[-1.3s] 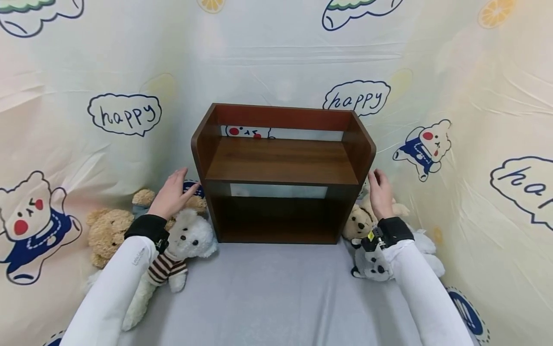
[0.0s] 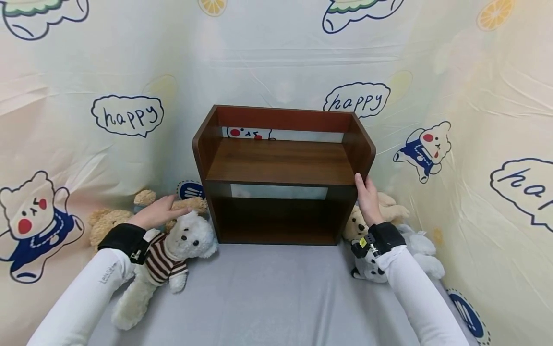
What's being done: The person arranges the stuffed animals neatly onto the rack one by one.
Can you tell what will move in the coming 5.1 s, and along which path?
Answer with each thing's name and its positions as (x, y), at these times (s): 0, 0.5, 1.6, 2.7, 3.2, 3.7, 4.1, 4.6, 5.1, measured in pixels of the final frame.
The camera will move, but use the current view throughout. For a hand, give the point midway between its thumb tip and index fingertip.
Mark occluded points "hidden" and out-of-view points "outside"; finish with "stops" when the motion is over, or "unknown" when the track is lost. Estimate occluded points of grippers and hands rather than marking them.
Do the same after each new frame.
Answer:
left hand: (175, 202) (175, 213) (172, 231) (168, 245) (165, 249) stops

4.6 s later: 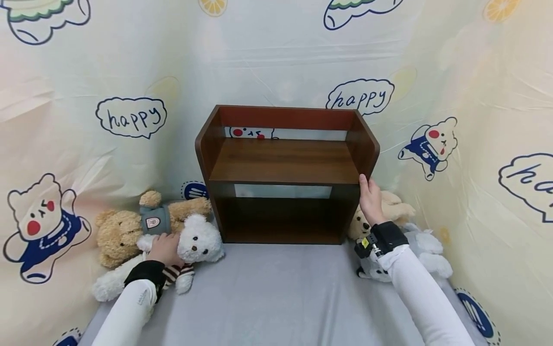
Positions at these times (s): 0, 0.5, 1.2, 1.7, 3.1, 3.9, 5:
white teddy bear in striped shirt: (171, 268) (164, 268) (162, 264) (174, 259) hidden (238, 232) (243, 220)
left hand: (172, 250) (171, 252) (165, 245) (174, 235) unknown

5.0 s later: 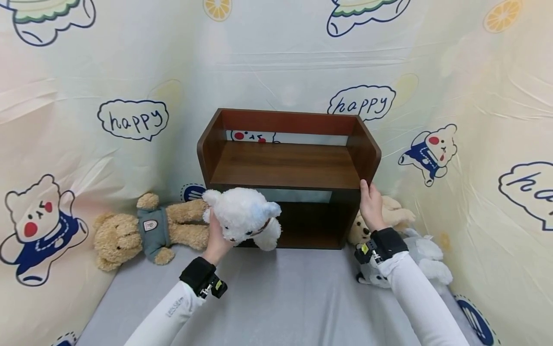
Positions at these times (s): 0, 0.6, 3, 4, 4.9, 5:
white teddy bear in striped shirt: (245, 224) (249, 224) (259, 204) (259, 200) stops
left hand: (231, 211) (236, 215) (236, 196) (241, 196) (248, 200) (247, 202)

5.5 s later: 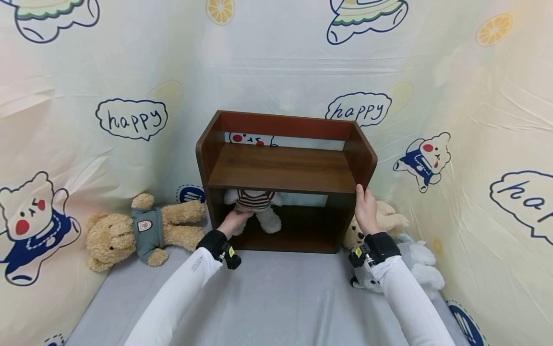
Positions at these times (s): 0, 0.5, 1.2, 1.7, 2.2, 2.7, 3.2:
left hand: (244, 215) (239, 222) (222, 231) (208, 234) (195, 236) (184, 232) (177, 230)

